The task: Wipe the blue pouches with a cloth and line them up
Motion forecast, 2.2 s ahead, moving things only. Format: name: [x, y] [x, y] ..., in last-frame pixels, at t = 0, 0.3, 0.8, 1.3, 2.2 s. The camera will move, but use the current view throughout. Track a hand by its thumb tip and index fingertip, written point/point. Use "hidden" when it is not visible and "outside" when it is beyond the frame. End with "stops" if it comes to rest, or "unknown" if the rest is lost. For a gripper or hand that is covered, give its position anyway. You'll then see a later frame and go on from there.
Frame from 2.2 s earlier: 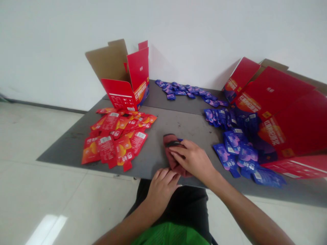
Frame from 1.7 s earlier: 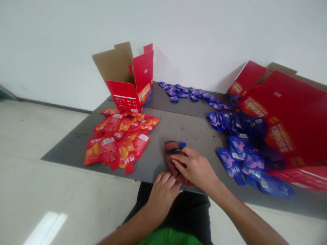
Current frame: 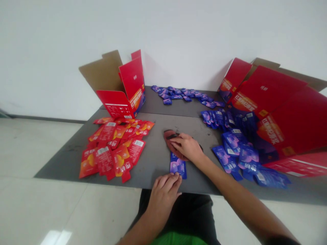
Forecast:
reddish-brown cloth with dark trim: [175, 143] [174, 164] [173, 166] [174, 161] [181, 138]
blue pouch: [178, 166] [178, 148] [177, 148] [178, 147] [177, 164]
right hand: [173, 145]/[170, 142] [173, 159]/[169, 156] [172, 161]/[168, 159] [174, 159]/[170, 155] [180, 137]/[177, 134]

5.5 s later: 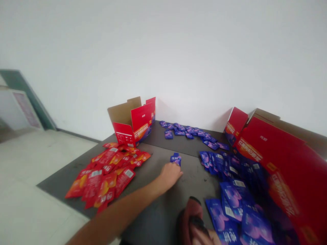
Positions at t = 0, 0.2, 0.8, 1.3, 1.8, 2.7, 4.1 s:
reddish-brown cloth with dark trim: hidden [195, 237] [190, 239] [146, 221] [146, 220] [146, 219] [151, 203]
blue pouch: [176, 161] [171, 192] [160, 212] [162, 198] [161, 196] [161, 196] [154, 242]
left hand: [182, 174]/[177, 169] [177, 216]/[175, 196] outside/[162, 234] outside outside outside outside

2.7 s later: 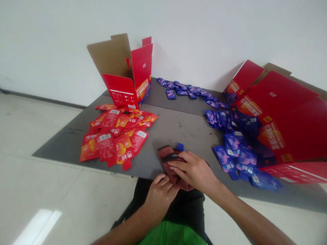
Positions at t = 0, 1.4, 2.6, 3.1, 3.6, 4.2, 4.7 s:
reddish-brown cloth with dark trim: [173, 165] [174, 154] [174, 155] [174, 160] [174, 167] [204, 155] [205, 175]
blue pouch: [180, 148] [181, 177] [179, 174] [179, 160] [180, 148] [182, 164] [179, 164]
left hand: [178, 186]/[181, 185] [179, 185]/[182, 183] [179, 185]/[183, 182] [179, 185]/[182, 183] [177, 184]/[180, 187] [183, 156]/[180, 149] [177, 151]/[177, 141]
right hand: [175, 163]/[170, 159] [173, 154]/[169, 150] [173, 155]/[169, 151] [174, 159]/[170, 155] [174, 164]/[170, 160] [206, 155]/[202, 146] [207, 172]/[205, 164]

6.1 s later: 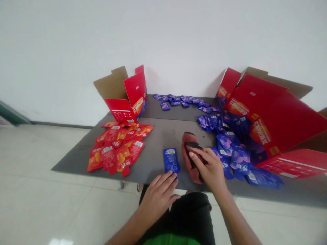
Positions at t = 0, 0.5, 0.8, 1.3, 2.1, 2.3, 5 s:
reddish-brown cloth with dark trim: [192, 157] [169, 141] [164, 162] [166, 164] [175, 141] [186, 160] hidden
blue pouch: [171, 161] [170, 163] [168, 150] [169, 151] [171, 163] [171, 162] hidden
left hand: [179, 195]/[179, 182] [171, 189]/[178, 183] [171, 188]/[178, 184] [172, 187]/[178, 185] [174, 189]/[177, 182] [179, 189]/[179, 174] [176, 111]/[171, 107]
right hand: [191, 157]/[188, 149] [168, 145]/[165, 141] [164, 161]/[160, 158] [165, 162]/[162, 160] [175, 140]/[172, 136] [187, 158]/[184, 151] unknown

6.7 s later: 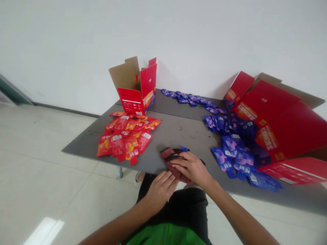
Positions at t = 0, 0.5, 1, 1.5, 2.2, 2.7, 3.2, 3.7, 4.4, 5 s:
reddish-brown cloth with dark trim: [175, 163] [172, 164] [176, 156] [178, 148] [178, 149] [175, 152] [178, 147] [183, 140] [208, 168] [206, 166]
blue pouch: [184, 150] [183, 151] [178, 172] [178, 167] [178, 171] [178, 174] [178, 169] [179, 164] stops
left hand: [175, 185]/[180, 178] [174, 184]/[178, 181] [174, 183]/[179, 180] [174, 182]/[179, 179] [174, 181]/[179, 180] [175, 180]/[179, 180] [174, 180]/[179, 180] [179, 181]/[180, 178] [188, 153]/[184, 151] [182, 192]/[186, 178]
right hand: [176, 163]/[171, 159] [173, 164]/[169, 160] [176, 157]/[173, 154] [177, 150]/[175, 148] [178, 151]/[174, 146] [176, 154]/[172, 149] [178, 150]/[174, 145] [184, 140]/[181, 137] [209, 166]/[208, 160] [207, 164]/[205, 158]

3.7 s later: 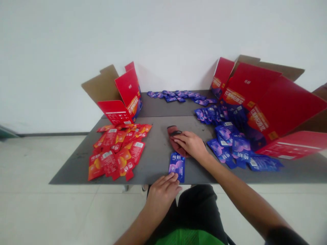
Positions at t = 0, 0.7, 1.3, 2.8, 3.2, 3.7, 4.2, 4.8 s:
reddish-brown cloth with dark trim: [177, 141] [206, 165] [203, 164] [171, 165] [172, 147] [172, 140] [173, 144] [198, 165]
blue pouch: [177, 167] [177, 166] [177, 166] [175, 150] [177, 167] [177, 164] stops
left hand: [179, 185]/[180, 182] [184, 153]/[180, 152] [185, 196]/[186, 180] [179, 187]/[183, 182] [179, 187]/[182, 180] [179, 187]/[183, 179] [179, 186]/[183, 180] [175, 181]/[182, 172]
right hand: [177, 141]/[174, 137] [207, 163]/[204, 156] [204, 161]/[201, 154] [171, 162]/[168, 159] [171, 149]/[168, 146] [170, 141]/[168, 138] [172, 145]/[169, 143] [198, 161]/[194, 154]

